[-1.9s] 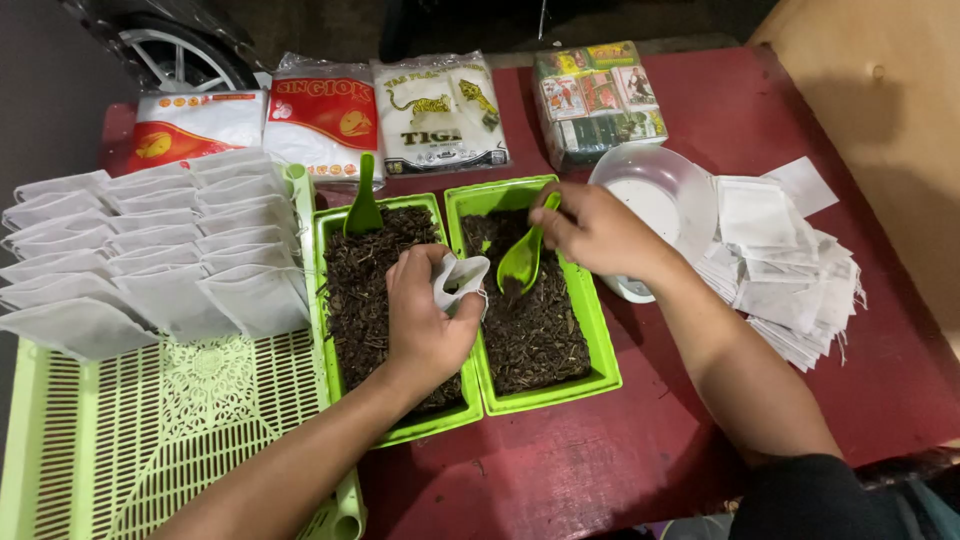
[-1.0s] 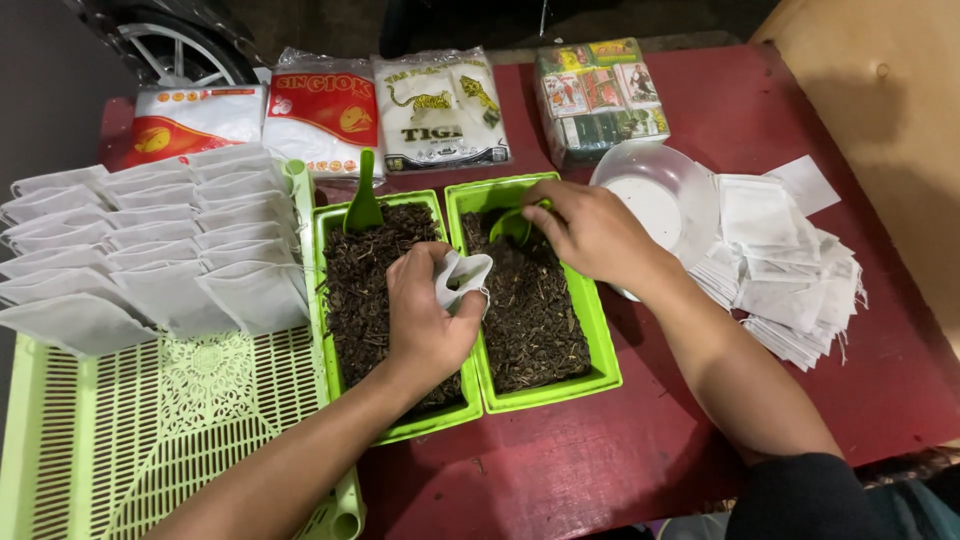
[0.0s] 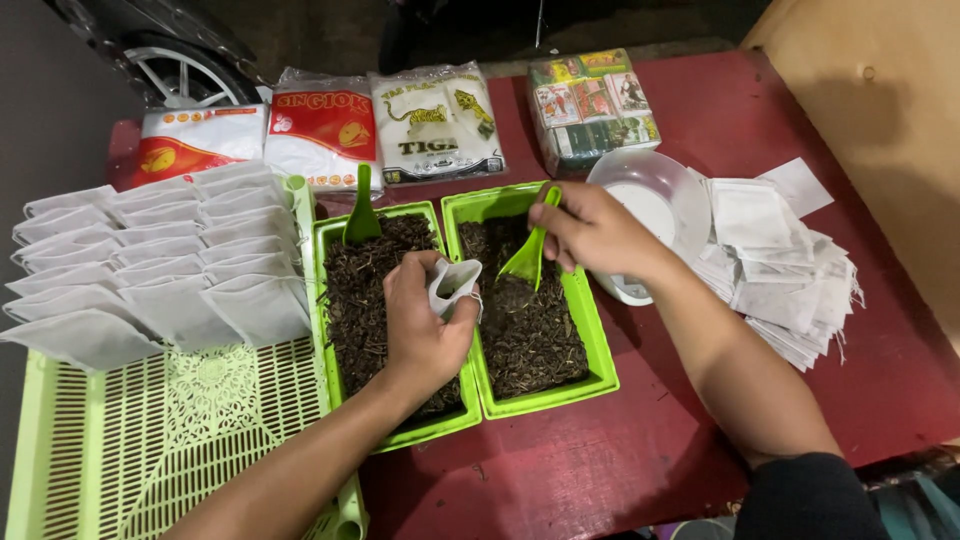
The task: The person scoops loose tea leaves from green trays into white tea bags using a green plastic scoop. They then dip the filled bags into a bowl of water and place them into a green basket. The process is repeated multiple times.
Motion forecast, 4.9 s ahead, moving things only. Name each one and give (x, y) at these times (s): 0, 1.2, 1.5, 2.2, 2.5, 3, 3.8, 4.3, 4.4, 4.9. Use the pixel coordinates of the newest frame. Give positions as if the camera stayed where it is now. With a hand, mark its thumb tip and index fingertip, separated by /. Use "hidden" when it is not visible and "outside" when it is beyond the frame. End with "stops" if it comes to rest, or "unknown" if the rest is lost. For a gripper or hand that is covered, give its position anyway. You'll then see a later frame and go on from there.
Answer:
green plastic scoop: (531, 251) (541, 234) (525, 238) (525, 265) (535, 246) (541, 235) (542, 231) (544, 231) (543, 234) (535, 233)
right hand: (539, 209)/(535, 231) (561, 180)/(554, 201) (533, 210)/(526, 213) (535, 225)/(520, 233) (553, 191)/(548, 212) (559, 183)/(555, 198) (566, 176)/(557, 197) (565, 176)/(557, 193) (566, 173)/(558, 190) (560, 167)/(556, 185)

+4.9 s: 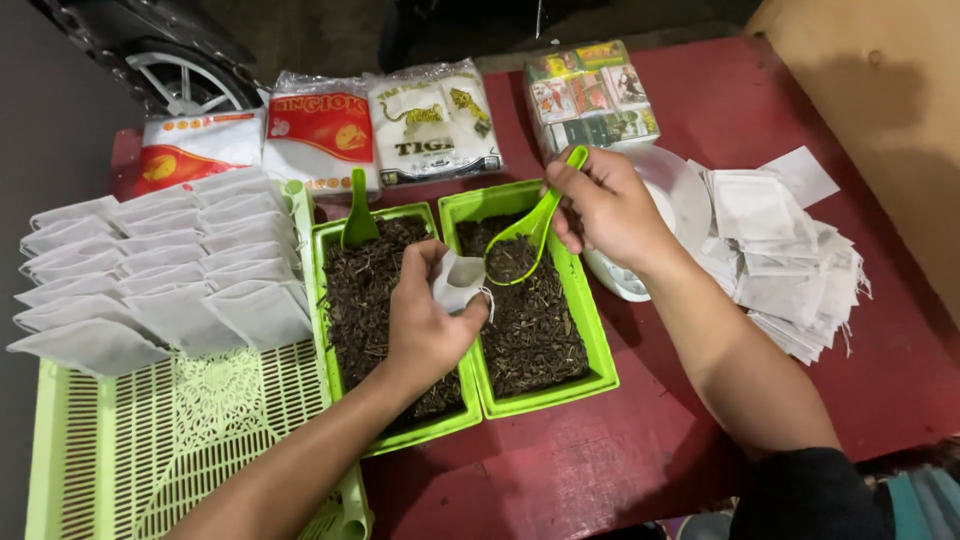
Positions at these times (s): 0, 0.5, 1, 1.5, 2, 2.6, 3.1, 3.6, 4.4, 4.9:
green plastic scoop: (530, 234) (496, 234) (481, 231) (485, 239) (485, 243) (486, 240) (491, 233) stops
left hand: (480, 302)/(448, 258) (486, 304)/(449, 253) (476, 289)/(440, 236) (483, 290)/(439, 248) (482, 290)/(444, 253) (477, 298)/(448, 258) stops
right hand: (553, 166)/(549, 185) (526, 176)/(517, 201) (501, 190)/(495, 213) (504, 196)/(499, 223) (507, 197)/(502, 223) (513, 189)/(510, 217) (525, 181)/(517, 206) (528, 182)/(520, 207) (524, 188)/(515, 212) (529, 180)/(518, 205)

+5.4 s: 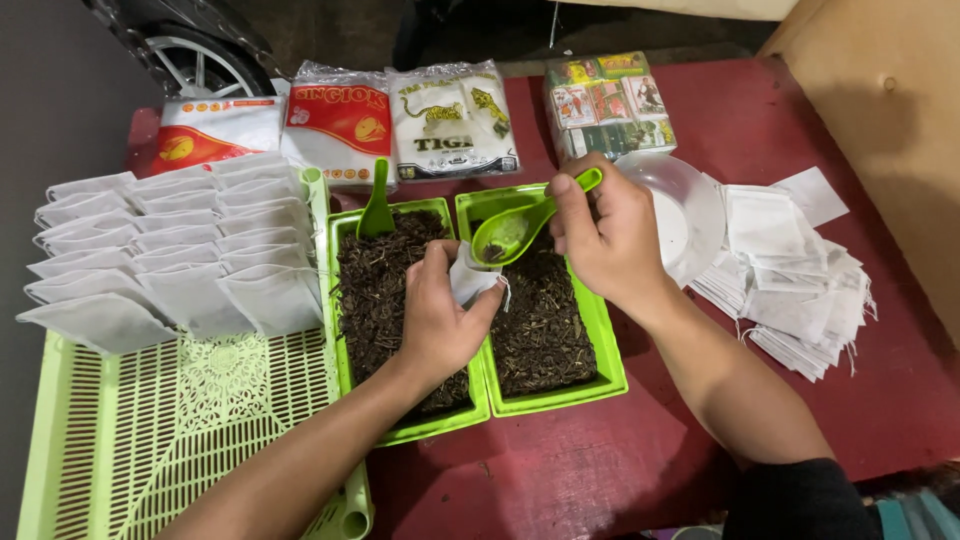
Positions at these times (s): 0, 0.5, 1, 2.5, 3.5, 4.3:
green plastic scoop: (521, 225) (519, 230) (530, 222) (563, 186) stops
white drawstring tea bag: (473, 278) (472, 278) (472, 277) (470, 279) (495, 269) (504, 263)
left hand: (491, 289)/(467, 255) (493, 289)/(466, 257) (492, 291)/(467, 256) (490, 290)/(463, 262) (522, 302)/(492, 267) (514, 294)/(498, 275)
right hand: (564, 178)/(551, 200) (561, 187)/(547, 213) (577, 171)/(559, 196) (496, 278)/(489, 272) (528, 253)/(512, 231) (532, 261)/(520, 228)

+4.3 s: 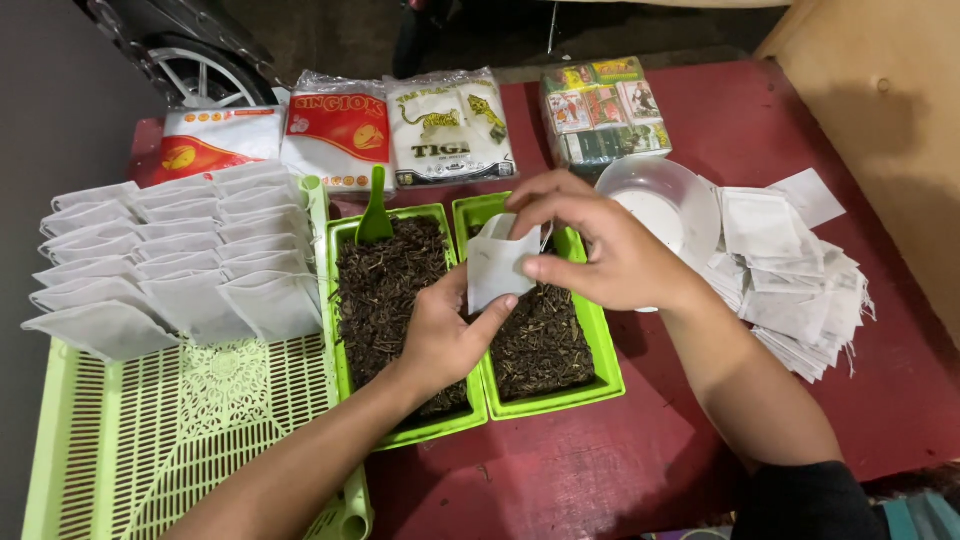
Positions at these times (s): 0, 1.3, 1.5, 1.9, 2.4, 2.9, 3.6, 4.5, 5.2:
white drawstring tea bag: (499, 266) (506, 278) (506, 279) (507, 278) (506, 282) (477, 256) (480, 254) (494, 266) (485, 256)
left hand: (511, 296)/(495, 278) (515, 307)/(503, 290) (514, 307)/(505, 290) (514, 309)/(505, 288) (515, 308)/(506, 292) (492, 292)/(492, 276) (493, 289)/(494, 289) (483, 269)/(499, 284) (500, 290)/(488, 268)
right hand: (526, 263)/(514, 231) (513, 276)/(517, 265) (504, 279)/(507, 271) (510, 274)/(496, 254) (507, 284)/(499, 267) (511, 263)/(502, 185) (502, 275)/(516, 273) (519, 272)/(514, 271) (504, 284)/(491, 261)

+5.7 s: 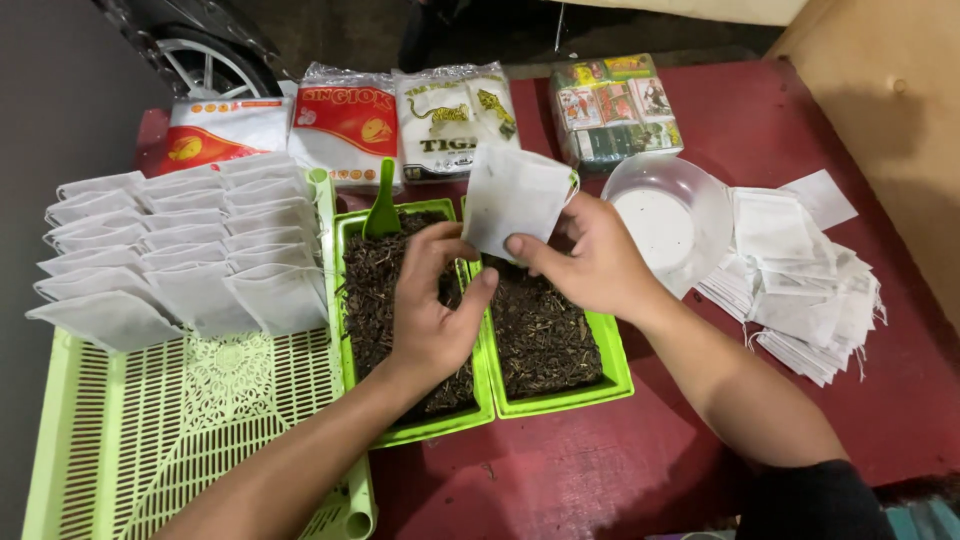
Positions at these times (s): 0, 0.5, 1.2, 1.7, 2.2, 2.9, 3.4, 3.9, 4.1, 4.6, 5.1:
white drawstring tea bag: (514, 202) (463, 258) (495, 240) (628, 226) (627, 242) (628, 236) (653, 227) (701, 188) (696, 184) (690, 187) (672, 182)
left hand: (489, 271)/(474, 259) (476, 270)/(490, 266) (519, 277)/(510, 265) (650, 257)/(638, 259) (647, 266)/(640, 267) (646, 258)/(638, 258) (668, 257)/(664, 246) (712, 206)/(695, 210) (690, 217)/(678, 213) (690, 218)/(679, 199) (657, 214)/(640, 194)
right hand: (509, 240)/(511, 222) (510, 268)/(506, 248) (530, 249)/(528, 240) (689, 268)/(684, 251) (703, 311)/(682, 313) (684, 325)/(678, 330) (742, 288)/(737, 258) (709, 201)/(712, 194) (712, 202)/(719, 184) (708, 191)/(699, 180) (694, 179)/(690, 175)

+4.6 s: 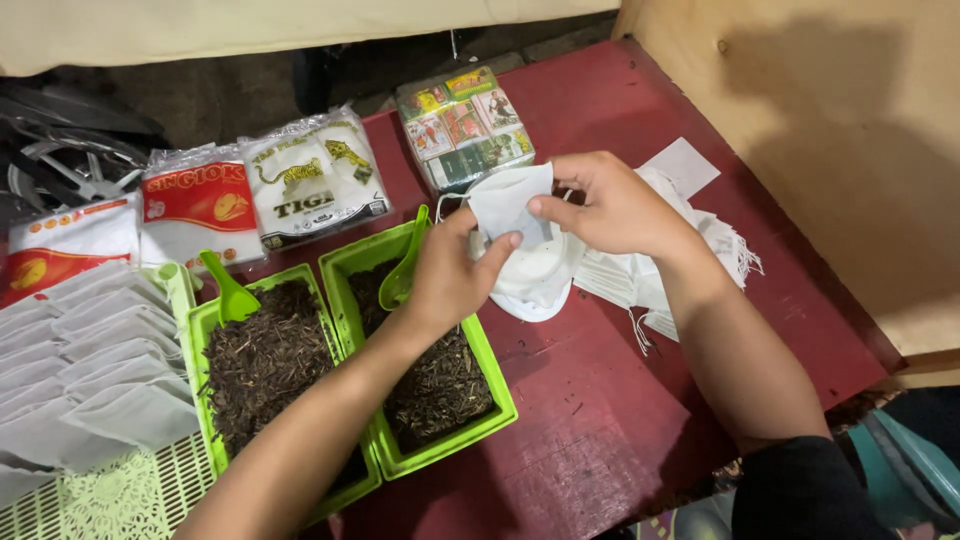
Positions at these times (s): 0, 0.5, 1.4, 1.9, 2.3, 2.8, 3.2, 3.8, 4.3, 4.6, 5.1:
white drawstring tea bag: (511, 206) (506, 199) (493, 195) (490, 196) (492, 195) (493, 196) (490, 210) (411, 245) (317, 336) (313, 352) (327, 325)
left hand: (521, 234)/(509, 217) (506, 230)/(483, 216) (484, 230)/(437, 166) (497, 222)/(483, 227) (483, 224)/(473, 191) (492, 221)/(467, 163) (493, 229)/(456, 163) (439, 298)/(430, 269) (372, 375)/(366, 366) (348, 379)/(340, 339) (325, 359)/(330, 349)
right hand: (527, 206)/(516, 197) (522, 193)/(516, 190) (517, 196)/(506, 187) (506, 207)/(511, 206) (513, 194)/(508, 170) (507, 176)/(511, 161) (508, 192)/(510, 178) (435, 220)/(427, 202) (327, 337)/(295, 246) (332, 345)/(313, 297) (353, 329)/(373, 326)

